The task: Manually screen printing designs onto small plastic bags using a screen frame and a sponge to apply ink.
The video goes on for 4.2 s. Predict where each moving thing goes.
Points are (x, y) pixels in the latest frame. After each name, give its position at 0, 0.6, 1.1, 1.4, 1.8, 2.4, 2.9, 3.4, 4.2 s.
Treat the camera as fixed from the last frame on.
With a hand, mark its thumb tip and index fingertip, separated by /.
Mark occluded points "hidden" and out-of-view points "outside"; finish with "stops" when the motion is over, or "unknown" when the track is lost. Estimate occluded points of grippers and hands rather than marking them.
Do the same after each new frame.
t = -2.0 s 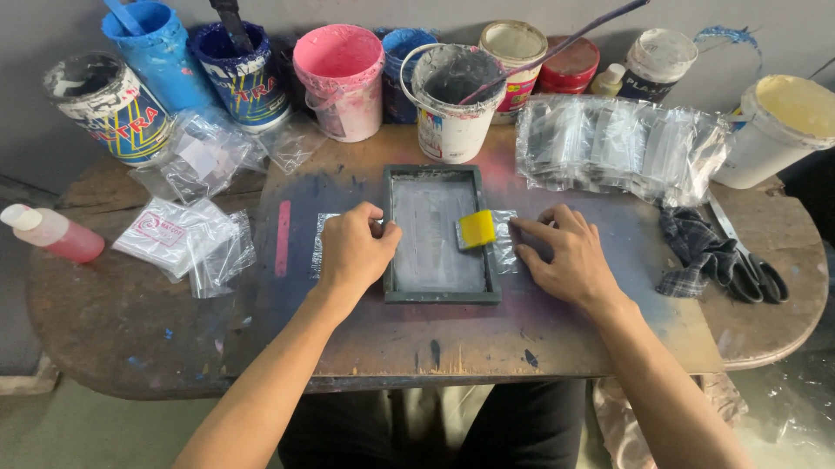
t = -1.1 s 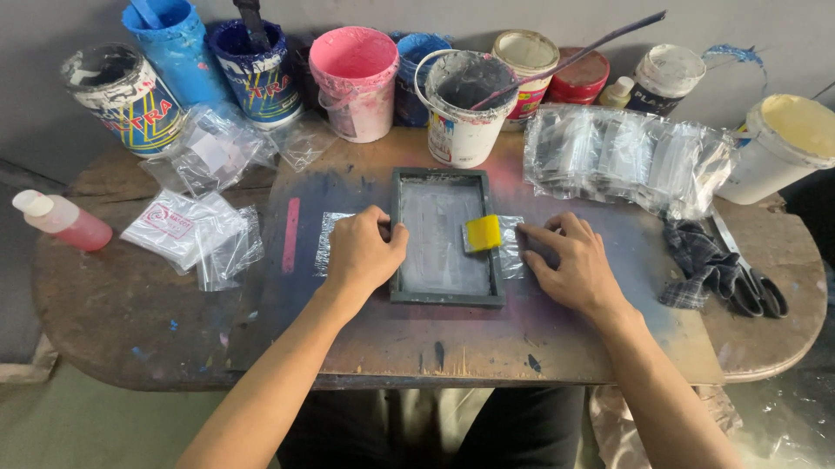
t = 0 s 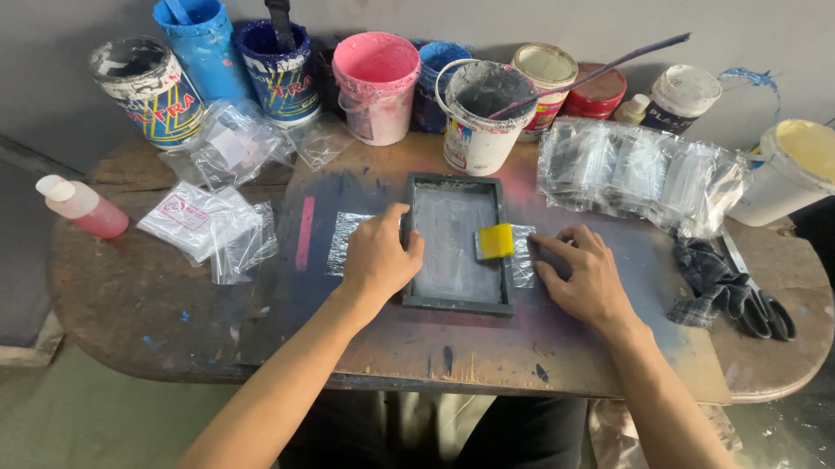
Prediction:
small yellow sponge squeegee: (494, 241) (494, 241) (494, 241) (494, 241) (494, 234) (453, 209) (450, 216) (449, 280) (446, 271)
right hand: (540, 265)/(536, 238) (541, 265)/(537, 238) (540, 265)/(537, 239) (543, 240)/(543, 222) (500, 231)/(515, 236) (461, 205)/(462, 199) (456, 214)/(463, 222) (462, 279)/(453, 283) (450, 270)/(449, 275)

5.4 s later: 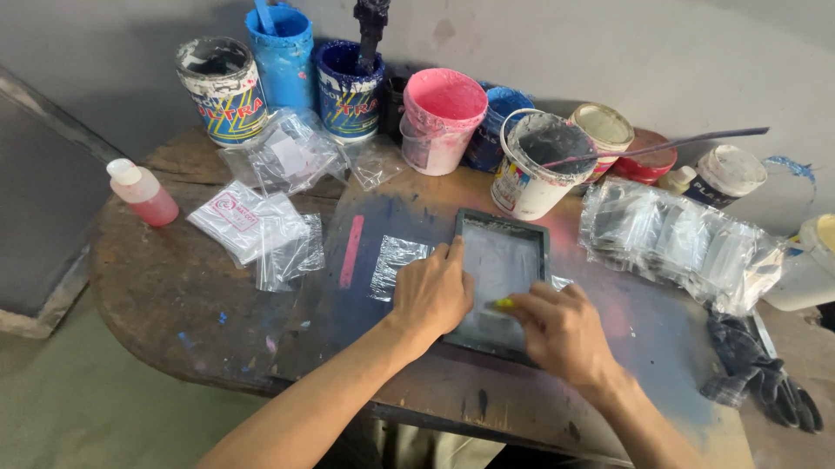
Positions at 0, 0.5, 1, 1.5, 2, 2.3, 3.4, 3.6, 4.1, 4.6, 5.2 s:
small yellow sponge squeegee: (502, 304) (496, 247) (497, 306) (484, 259) (513, 256) (505, 253) (489, 319) (493, 328) (542, 285) stops
left hand: (464, 271)/(456, 235) (457, 274)/(457, 241) (459, 276)/(457, 243) (459, 274)/(457, 242) (456, 275)/(456, 243) (458, 275)/(456, 242) (458, 277)/(456, 244) (464, 273)/(457, 235) (457, 276)/(456, 246) (456, 275)/(451, 241) (460, 275)/(446, 275)
right hand: (520, 309)/(507, 305) (501, 243)/(497, 252) (508, 308)/(503, 311) (486, 259)/(489, 263) (515, 262)/(518, 260) (509, 258)/(509, 257) (497, 320)/(493, 326) (503, 332)/(502, 331) (549, 280)/(555, 265) (589, 302)/(584, 264) (575, 320)/(566, 301)

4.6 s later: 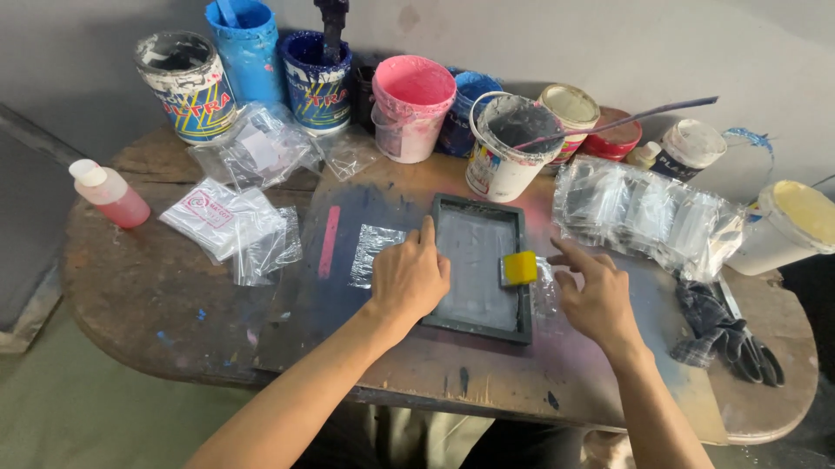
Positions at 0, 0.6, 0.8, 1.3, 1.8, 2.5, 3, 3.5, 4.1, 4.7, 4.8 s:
dark rectangular screen printing frame: (478, 267) (477, 268) (479, 267) (480, 266) (481, 265) (428, 230) (439, 252) (428, 253) stops
small yellow sponge squeegee: (518, 268) (518, 268) (518, 268) (522, 267) (524, 266) (473, 223) (480, 249) (469, 253) stops
left hand: (432, 256)/(426, 223) (436, 255)/(424, 257) (437, 254)/(425, 257) (437, 256)/(425, 259) (439, 257)/(426, 256) (379, 220)/(367, 213) (393, 238)/(383, 232) (385, 240)/(375, 233) stops
right hand: (561, 274)/(555, 237) (550, 292)/(541, 275) (551, 293)/(541, 275) (552, 295)/(542, 275) (554, 294)/(543, 274) (564, 292)/(552, 261) (559, 293)/(550, 265) stops

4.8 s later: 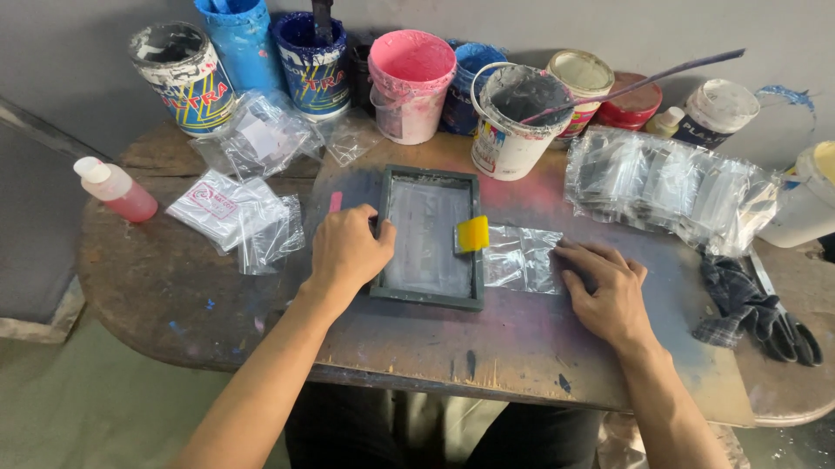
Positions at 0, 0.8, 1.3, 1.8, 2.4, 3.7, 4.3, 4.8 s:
small yellow sponge squeegee: (472, 234) (472, 234) (472, 234) (472, 234) (472, 234) (450, 209) (432, 198) (426, 216)
left hand: (384, 224)/(374, 220) (386, 227)/(373, 221) (383, 226)/(373, 220) (383, 226)/(374, 220) (382, 226)/(380, 205) (375, 223)/(378, 204) (374, 219)/(375, 202) (368, 218)/(371, 198)
right hand: (568, 275)/(558, 250) (570, 274)/(557, 248) (570, 277)/(559, 250) (571, 276)/(558, 250) (569, 276)/(558, 248) (459, 206)/(471, 211) (437, 199)/(438, 191) (430, 217)/(430, 217)

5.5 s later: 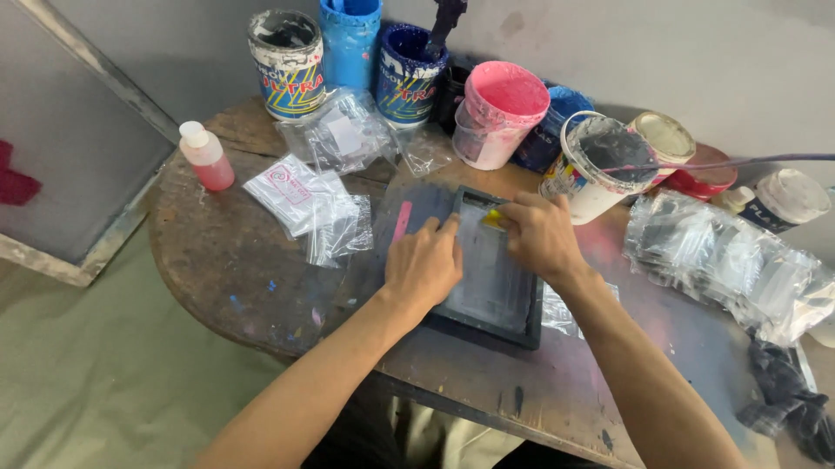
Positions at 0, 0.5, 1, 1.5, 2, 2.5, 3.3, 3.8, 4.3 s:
small yellow sponge squeegee: (494, 218) (485, 299) (499, 230) (498, 265) (482, 262) (507, 218) (502, 226) (482, 299) (481, 231)
right hand: (502, 219)/(501, 216) (500, 300)/(493, 302) (505, 235)/(506, 232) (511, 267)/(509, 272) (489, 265)/(486, 268) (512, 219)/(515, 218) (509, 227)/(509, 223) (495, 301)/(488, 307) (488, 232)/(486, 233)

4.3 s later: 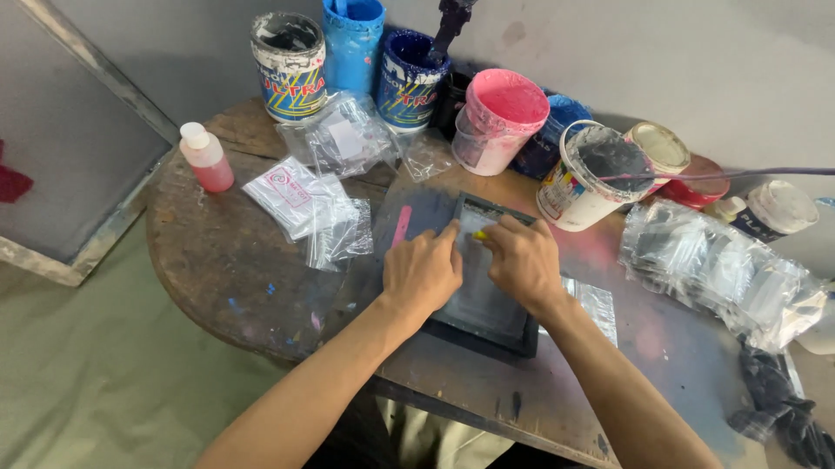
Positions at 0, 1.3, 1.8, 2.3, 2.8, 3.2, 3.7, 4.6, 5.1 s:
small yellow sponge squeegee: (480, 236) (506, 246) (474, 301) (514, 243) (483, 282) (533, 276) (528, 287) stops
left hand: (449, 247)/(455, 225) (449, 248)/(456, 229) (450, 250)/(457, 227) (451, 249)/(456, 230) (450, 248)/(457, 228) (448, 250)/(456, 228) (450, 248)/(455, 228) (455, 250)/(449, 224) (454, 249)/(463, 193)
right hand: (486, 237)/(485, 238) (513, 251)/(514, 248) (491, 304)/(480, 311) (522, 247)/(527, 243) (494, 284)/(493, 293) (542, 279)/(543, 269) (549, 274)/(563, 256) (610, 334)/(602, 318) (610, 334)/(603, 317)

